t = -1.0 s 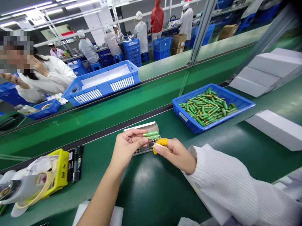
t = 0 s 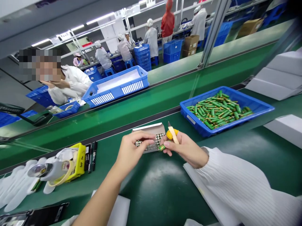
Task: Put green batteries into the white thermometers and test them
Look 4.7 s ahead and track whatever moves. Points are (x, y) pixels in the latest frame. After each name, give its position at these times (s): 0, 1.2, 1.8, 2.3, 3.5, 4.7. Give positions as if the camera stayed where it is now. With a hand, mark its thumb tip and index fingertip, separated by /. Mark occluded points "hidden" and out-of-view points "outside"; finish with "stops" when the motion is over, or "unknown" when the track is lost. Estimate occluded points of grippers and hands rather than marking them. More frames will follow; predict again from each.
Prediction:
small yellow and cream cutter: (173, 134) (157, 148) (162, 148) (162, 145) (221, 107) (163, 144)
pair of green batteries: hidden (142, 141) (153, 140) (153, 140) hidden hidden
left hand: (152, 140)/(155, 137) (141, 140)/(143, 140) (150, 142)/(149, 136) (153, 146)/(150, 141) (140, 141)/(141, 140) (143, 137)/(143, 133)
right hand: (162, 141)/(164, 142) (154, 153)/(147, 145) (157, 150)/(156, 157) (157, 146)/(159, 156) (200, 111)/(201, 107) (158, 147)/(159, 153)

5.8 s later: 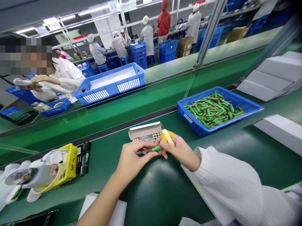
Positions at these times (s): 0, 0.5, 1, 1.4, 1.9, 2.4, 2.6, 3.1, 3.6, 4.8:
small yellow and cream cutter: (168, 137) (184, 122) (203, 111) (156, 150) (160, 145) (160, 150) (160, 148) (169, 138) (166, 140) (157, 149)
pair of green batteries: (157, 148) (171, 131) hidden hidden hidden hidden hidden hidden hidden hidden
pair of green batteries: hidden hidden hidden hidden (141, 140) (151, 141) (151, 141) (156, 144) (158, 152) hidden
left hand: (157, 153)/(157, 148) (137, 139)/(136, 135) (141, 143)/(143, 141) (141, 148)/(143, 147) (139, 137)/(138, 134) (148, 143)/(145, 138) (151, 146)/(146, 141) (152, 149)/(150, 145) (143, 141)/(146, 140) (142, 146)/(143, 144)
right hand: (161, 137)/(162, 141) (171, 129)/(175, 128) (191, 114)/(192, 108) (151, 159)/(145, 149) (157, 149)/(147, 140) (155, 151)/(160, 161) (156, 149)/(161, 159) (161, 140)/(160, 143) (155, 151)/(158, 146) (155, 154)/(147, 150)

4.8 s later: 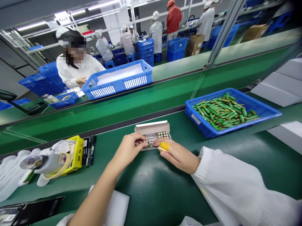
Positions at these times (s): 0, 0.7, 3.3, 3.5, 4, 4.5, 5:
small yellow and cream cutter: (163, 148) (167, 148) hidden hidden (165, 147) (168, 142) (173, 136)
pair of green batteries: (148, 144) (158, 140) hidden hidden hidden hidden hidden
pair of green batteries: hidden hidden hidden (143, 131) (157, 138) (158, 138) (162, 145)
left hand: (148, 144)/(148, 142) (157, 146)/(154, 138) unknown
right hand: (161, 152)/(153, 147) (162, 150)/(165, 160) unknown

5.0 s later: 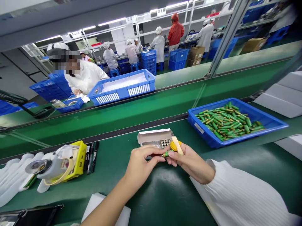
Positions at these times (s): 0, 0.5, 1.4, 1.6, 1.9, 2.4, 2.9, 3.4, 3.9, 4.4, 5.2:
small yellow and cream cutter: (177, 145) (237, 116) (173, 152) (171, 150) (169, 155) (189, 134) (178, 145) (225, 118) (218, 121) (179, 142) (169, 154)
pair of green batteries: hidden hidden hidden (147, 141) (160, 147) (166, 158) (168, 156) hidden hidden hidden hidden
pair of green batteries: hidden hidden hidden hidden hidden hidden hidden hidden hidden (145, 145) (159, 149)
left hand: (164, 158)/(168, 154) (141, 143)/(144, 141) (143, 145)/(145, 145) (146, 139)/(145, 136) (158, 147)/(157, 142) (163, 157)/(161, 152) (166, 159)/(170, 158) (141, 145)/(143, 144) (143, 147)/(145, 148) (143, 145)/(144, 145) (158, 156)/(156, 150)
right hand: (167, 152)/(166, 152) (215, 119)/(215, 119) (171, 153)/(166, 156) (169, 152)/(166, 158) (165, 156)/(166, 163) (183, 137)/(183, 146) (168, 150)/(167, 153) (205, 121)/(208, 121) (209, 121)/(205, 118) (176, 145)/(172, 145) (170, 148)/(173, 158)

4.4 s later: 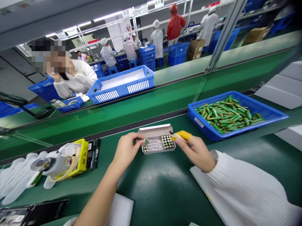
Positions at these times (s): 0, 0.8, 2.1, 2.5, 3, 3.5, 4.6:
small yellow and cream cutter: (178, 136) (169, 148) (219, 114) (193, 130) (169, 149) (169, 150) (176, 143)
pair of green batteries: (146, 141) (159, 143) hidden hidden hidden hidden hidden
pair of green batteries: hidden hidden hidden hidden (153, 141) (158, 142) (170, 156)
left hand: (144, 141)/(145, 141) (158, 150)/(156, 145) (145, 143)/(148, 144) (145, 148)/(147, 148) (150, 138)/(150, 134) (157, 147)/(155, 140) (151, 142)/(152, 138)
right hand: (176, 139)/(172, 140) (170, 142)/(173, 152) (207, 117)/(208, 116) (184, 133)/(184, 127) (167, 151)/(173, 159) (165, 152)/(177, 160) (168, 151)/(171, 147)

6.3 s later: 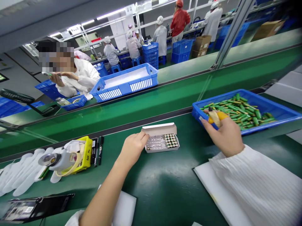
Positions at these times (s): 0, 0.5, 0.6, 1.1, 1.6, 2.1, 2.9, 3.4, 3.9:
small yellow and cream cutter: (215, 117) (213, 119) (213, 118) (192, 134) (171, 150) (177, 143) (205, 122) (224, 114) (194, 129)
pair of green batteries: hidden hidden hidden (149, 144) (163, 142) (163, 144) (188, 127) hidden hidden
left hand: (146, 139)/(149, 139) (150, 145)/(150, 147) (151, 148)/(150, 147) (148, 143)/(148, 141) (161, 145)/(159, 138) (163, 150)/(160, 146) (147, 142)/(148, 138) (156, 145)/(156, 145) (170, 148)/(171, 147)
right hand: (202, 119)/(205, 112) (201, 121)/(203, 113) (201, 121)/(203, 113) (188, 137)/(184, 140) (167, 151)/(172, 160) (180, 134)/(183, 146) (189, 126)/(193, 127) (212, 116)/(210, 112) (186, 132)/(183, 132)

